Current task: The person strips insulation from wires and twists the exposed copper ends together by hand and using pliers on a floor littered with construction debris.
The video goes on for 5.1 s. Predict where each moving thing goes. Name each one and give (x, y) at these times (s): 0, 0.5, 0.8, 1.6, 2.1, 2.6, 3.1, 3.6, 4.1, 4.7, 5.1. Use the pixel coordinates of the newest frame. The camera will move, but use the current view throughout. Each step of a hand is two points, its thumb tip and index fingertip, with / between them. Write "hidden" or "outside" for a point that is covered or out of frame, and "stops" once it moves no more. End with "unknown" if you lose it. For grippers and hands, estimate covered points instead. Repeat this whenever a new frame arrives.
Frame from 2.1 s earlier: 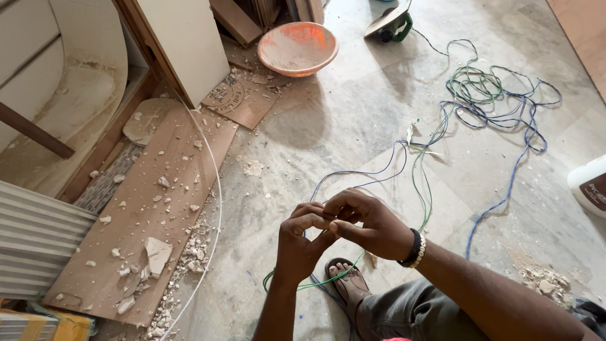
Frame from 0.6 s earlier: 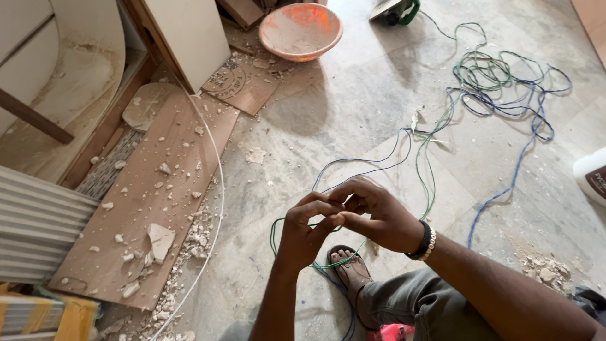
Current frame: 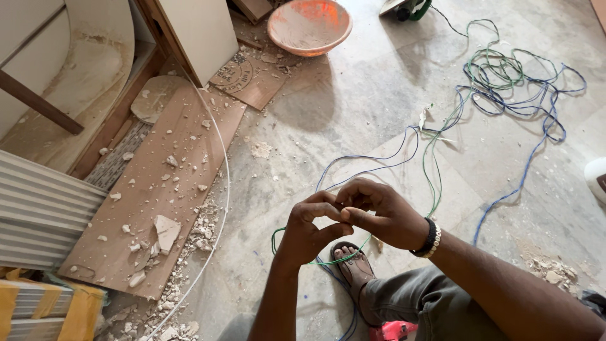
green electrical wire pair: (336, 221) (344, 224) (335, 222) (328, 220) (331, 221) (322, 225) (338, 214) (327, 208) stops
left hand: (352, 230)/(347, 221) (352, 217)/(345, 218) (334, 206)/(336, 208) (330, 204)/(331, 202) (328, 203)/(330, 204) (316, 198)/(326, 205) (350, 215)/(339, 196) (339, 205)/(339, 195) (340, 206)/(340, 192) (349, 206)/(350, 198) (346, 205)/(345, 199)
right hand: (343, 213)/(339, 204) (346, 210)/(338, 201) (336, 208)/(327, 198) (329, 215)/(321, 197) (336, 219)/(330, 200) (330, 224)/(323, 201) (348, 198)/(345, 190) (349, 193)/(345, 181) (346, 196)/(338, 182) (354, 197)/(348, 187) (351, 199)/(347, 195)

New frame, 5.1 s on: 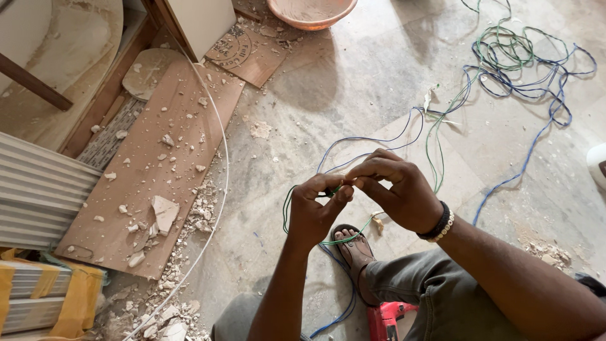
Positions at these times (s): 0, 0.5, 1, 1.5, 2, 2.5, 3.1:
left hand: (351, 189)/(350, 182) (347, 191)/(348, 178) (346, 190)/(347, 189) (343, 195)/(347, 199) (336, 194)/(339, 199) (343, 190)/(336, 193) (329, 178)/(331, 189)
right hand: (357, 182)/(353, 178) (354, 190)/(346, 180) (355, 191)/(351, 178) (357, 196)/(355, 190) (349, 195)/(349, 190) (351, 191)/(355, 185) (338, 188)/(334, 180)

